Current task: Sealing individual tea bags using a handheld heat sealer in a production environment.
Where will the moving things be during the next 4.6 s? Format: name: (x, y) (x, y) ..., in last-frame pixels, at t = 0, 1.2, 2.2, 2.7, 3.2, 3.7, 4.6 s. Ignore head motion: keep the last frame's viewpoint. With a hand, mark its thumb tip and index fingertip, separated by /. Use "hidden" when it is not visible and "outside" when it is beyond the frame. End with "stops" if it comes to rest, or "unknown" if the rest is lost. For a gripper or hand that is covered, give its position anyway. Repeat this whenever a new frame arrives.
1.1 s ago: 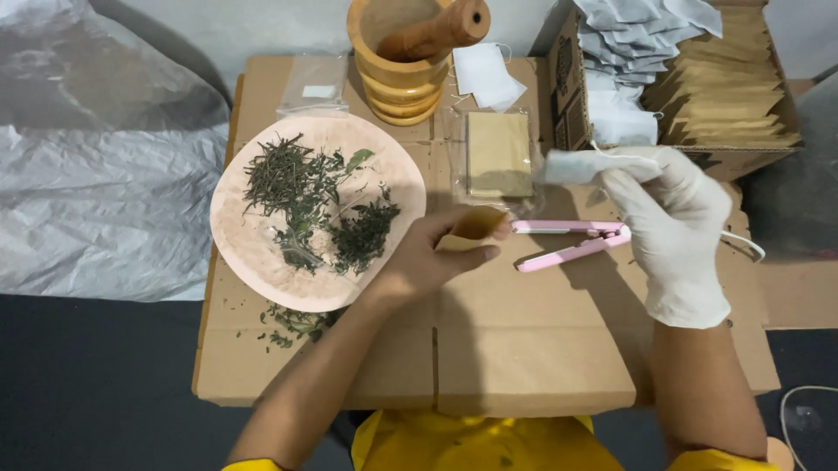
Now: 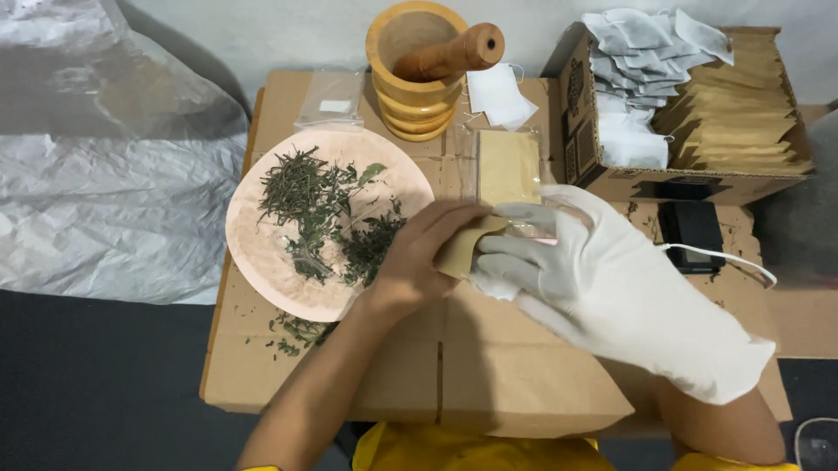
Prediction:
white filled tea bag: (494, 279) (476, 272) hidden hidden hidden hidden hidden
left hand: (476, 259)/(487, 209) (447, 288)/(478, 206) (476, 267)/(480, 217) (454, 289)/(478, 205) (464, 262)/(468, 207) (475, 248)/(470, 208) (482, 253)/(490, 215)
right hand: (501, 291)/(474, 271) (492, 292)/(467, 264) (470, 258)/(507, 264) (470, 294)/(490, 267) (470, 240)/(504, 259) (500, 251)/(491, 251) (482, 255)/(496, 182)

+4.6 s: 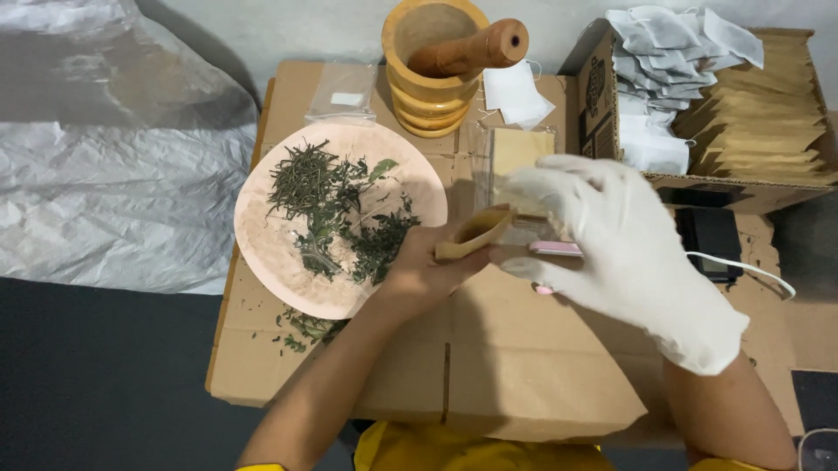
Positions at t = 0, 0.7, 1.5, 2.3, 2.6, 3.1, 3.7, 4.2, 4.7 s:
tan kraft paper pouch: (475, 235) (501, 277) (504, 286) (506, 306) (504, 304) (510, 289) (498, 298) (506, 275) (517, 280)
left hand: (493, 253)/(502, 214) (523, 256)/(524, 240) (503, 243)/(506, 228) (502, 250)/(508, 233) (495, 244)/(503, 231) (496, 234)/(505, 220) (489, 233)/(496, 226) (512, 242)/(503, 210) (514, 243)/(511, 216)
right hand: (495, 257)/(512, 181) (535, 265)/(538, 260) (521, 253)/(520, 227) (530, 263)/(532, 231) (533, 262)/(534, 238) (537, 250)/(538, 229) (535, 257)/(536, 270) (538, 247)/(529, 222) (523, 248)/(526, 241)

